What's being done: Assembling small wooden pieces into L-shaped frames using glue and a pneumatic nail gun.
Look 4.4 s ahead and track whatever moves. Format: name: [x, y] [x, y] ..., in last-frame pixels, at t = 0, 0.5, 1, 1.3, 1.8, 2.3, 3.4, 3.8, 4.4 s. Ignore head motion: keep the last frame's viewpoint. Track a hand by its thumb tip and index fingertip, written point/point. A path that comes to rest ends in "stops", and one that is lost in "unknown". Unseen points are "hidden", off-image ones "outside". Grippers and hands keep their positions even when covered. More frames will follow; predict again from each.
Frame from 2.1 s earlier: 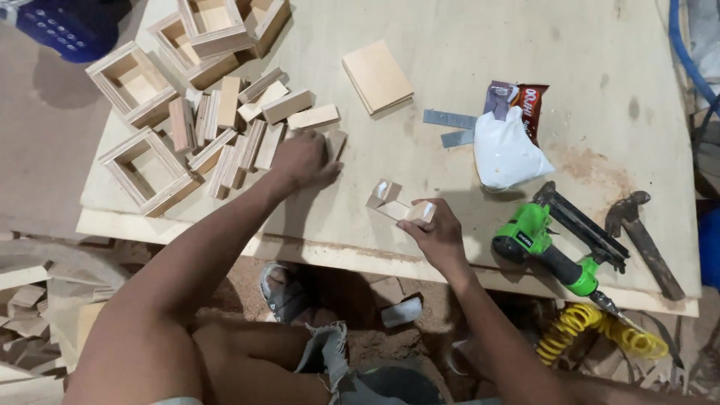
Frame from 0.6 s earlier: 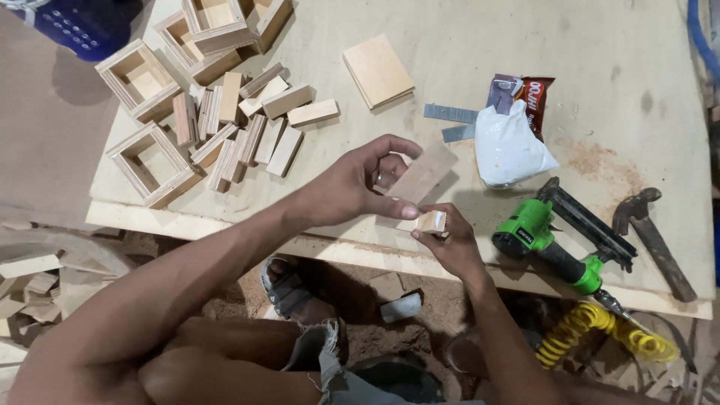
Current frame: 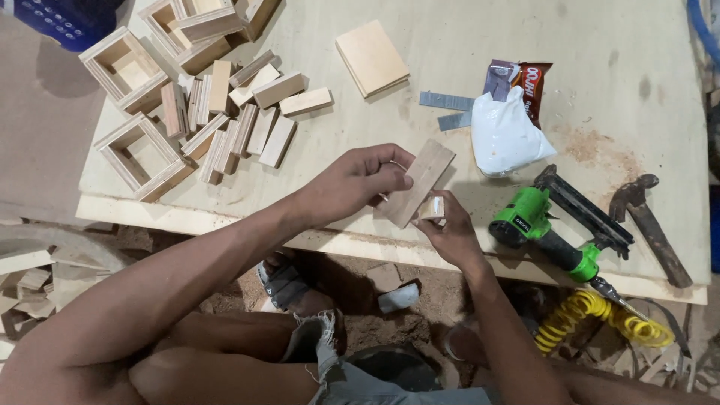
small plywood frame assembly: [414, 209] [416, 208] [411, 209] [407, 208] [395, 215] stops
short plywood strip: [420, 183] [413, 189] [392, 170] [402, 191] [394, 205] [393, 209] stops
left hand: [409, 182]/[417, 175] [407, 197]/[407, 176] [400, 171]/[405, 160] [405, 211]/[397, 186] [406, 226]/[397, 198] [400, 236]/[401, 199] [398, 233]/[401, 207] stops
right hand: [417, 220]/[425, 203] [421, 220]/[424, 201] [415, 218]/[425, 181] [403, 218]/[416, 193] [388, 221]/[404, 208] stops

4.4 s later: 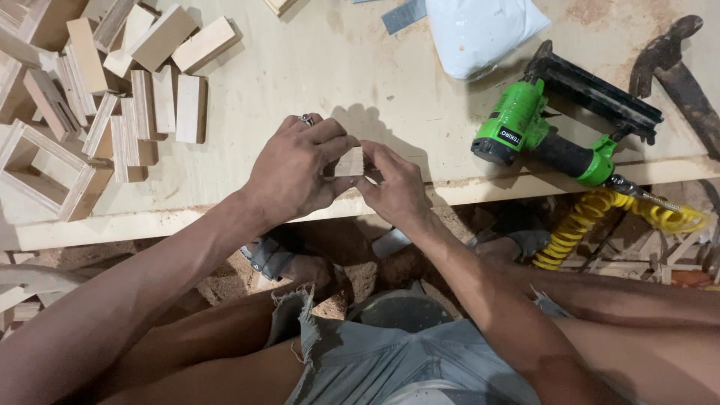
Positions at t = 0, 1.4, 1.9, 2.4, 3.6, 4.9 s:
small plywood frame assembly: [345, 170] [345, 155] [347, 162] [353, 158] [347, 160] [315, 148]
short plywood strip: [347, 162] hidden hidden hidden hidden [311, 139]
green pneumatic nail gun: [554, 127] [553, 135] [504, 127] [434, 117] [503, 118] [525, 139]
left hand: [355, 186]/[352, 155] [367, 180]/[357, 156] [359, 169]/[361, 169] [365, 163]/[354, 171] [366, 195]/[361, 107] [320, 191]/[310, 104]
right hand: [342, 177]/[358, 150] [554, 179]/[568, 108] [544, 192]/[544, 162] [479, 180]/[496, 165] [535, 155]/[513, 109] [320, 160]/[333, 129]

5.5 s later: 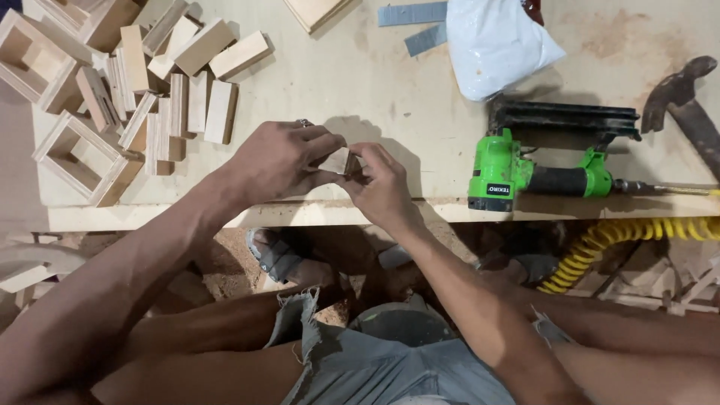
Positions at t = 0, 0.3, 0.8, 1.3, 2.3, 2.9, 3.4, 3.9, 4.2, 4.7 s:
green pneumatic nail gun: [538, 161] [538, 161] [538, 161] [538, 161] [538, 161] [538, 161] [533, 164] [438, 137] [413, 119] [398, 129]
left hand: [345, 181]/[320, 161] [342, 181]/[337, 150] [342, 177]/[340, 149] [339, 178]/[336, 148] [337, 181]/[341, 150] [344, 182]/[349, 144] [349, 179]/[353, 146] [342, 178]/[343, 166] [340, 163]/[340, 167] [336, 166]/[344, 170]
right hand: [337, 174]/[350, 151] [339, 178]/[347, 154] [337, 175]/[348, 151] [340, 176]/[347, 151] [336, 176]/[348, 152] [495, 165]/[519, 111] [537, 208]/[539, 138] [458, 195]/[434, 143] [443, 184]/[445, 154] [431, 189]/[420, 169]

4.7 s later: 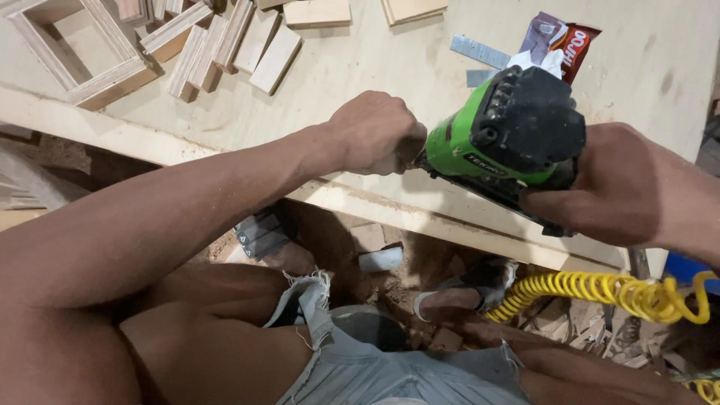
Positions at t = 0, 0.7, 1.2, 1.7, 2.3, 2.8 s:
green pneumatic nail gun: [509, 141] [515, 134] [514, 131] [516, 123] [565, 154] [537, 216]
left hand: [398, 154]/[406, 160] [409, 149]/[403, 155] [411, 149]/[401, 158] [411, 149]/[402, 157] [408, 159]/[446, 140] [404, 148]/[431, 142]
right hand: [528, 201]/[510, 181] [530, 196]/[527, 186] [533, 190]/[523, 172] [532, 183]/[539, 184] [575, 204]/[576, 189] [549, 243]/[548, 189]

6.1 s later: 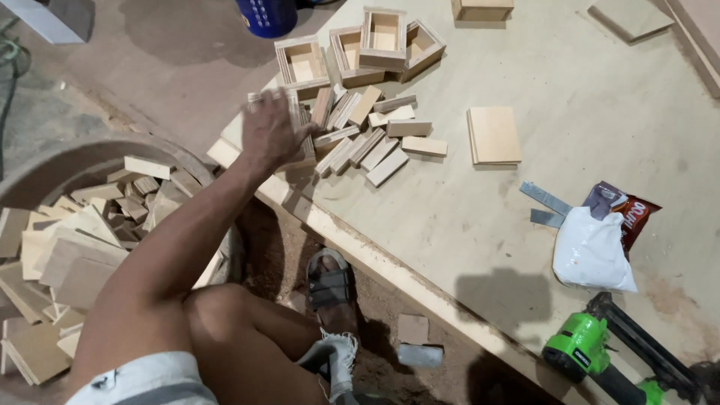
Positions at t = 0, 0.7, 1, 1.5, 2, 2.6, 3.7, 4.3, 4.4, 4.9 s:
white plastic glue bag: [591, 252] [590, 258] [579, 251] [561, 241] [557, 245] [563, 244] [506, 241] [568, 272] [554, 279] [535, 283]
red and purple snack packet: [622, 210] [622, 210] [622, 210] [649, 275] [661, 287] [635, 270] [654, 280] stops
short plywood strip: hidden hidden hidden [408, 106] [452, 179] [462, 221] [488, 229] [489, 203] [486, 212] [475, 212]
left hand: [324, 132]/[283, 96] [357, 170]/[346, 150] [404, 174]/[385, 148] [413, 126]/[387, 122] [461, 189]/[447, 179] [460, 244]/[447, 224] [489, 250]/[490, 235] [506, 226]/[476, 209] [503, 237]/[475, 217] [490, 214]/[478, 209]
right hand: [660, 273]/[670, 248] [560, 244]/[586, 227] [593, 241]/[623, 235] [576, 243]/[577, 273] [574, 256]/[594, 230] [606, 277]/[610, 277] [485, 262]/[512, 225] [580, 249]/[574, 249] [553, 253]/[568, 254] [505, 247]/[510, 237]

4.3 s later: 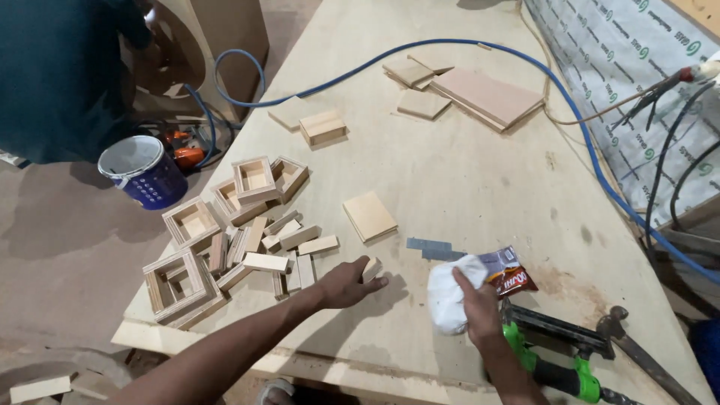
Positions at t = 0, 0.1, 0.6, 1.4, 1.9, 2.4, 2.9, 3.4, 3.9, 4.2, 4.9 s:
white plastic glue bag: [452, 295] [448, 305] [430, 317] [439, 291] [434, 286] [473, 284] [465, 251] stops
short plywood strip: [370, 270] [371, 278] [363, 281] [391, 293] [389, 291] [374, 278] [367, 275] [413, 309] [392, 332] [399, 323] [429, 314]
short plywood strip: [266, 262] [266, 262] [266, 262] [266, 262] [266, 262] [266, 262] [266, 262] [266, 262] [270, 249] [296, 239] [355, 268]
left hand: [387, 282]/[367, 278] [389, 292]/[369, 285] [371, 279]/[368, 278] [394, 305]/[401, 294] [393, 302]/[401, 290] [385, 298]/[376, 274] [382, 294]/[373, 269] [315, 280]/[315, 252] [274, 266]/[269, 258] [292, 235]/[300, 237] [360, 281]/[369, 270]
right hand: [454, 273]/[454, 274] [440, 285]/[456, 280] [402, 298]/[407, 287] [430, 302]/[445, 286] [431, 301]/[445, 286] [471, 269]/[484, 249] [430, 268]/[440, 244] [408, 327]/[401, 304] [380, 362]/[382, 319] [401, 321]/[384, 318] [431, 332]/[428, 322]

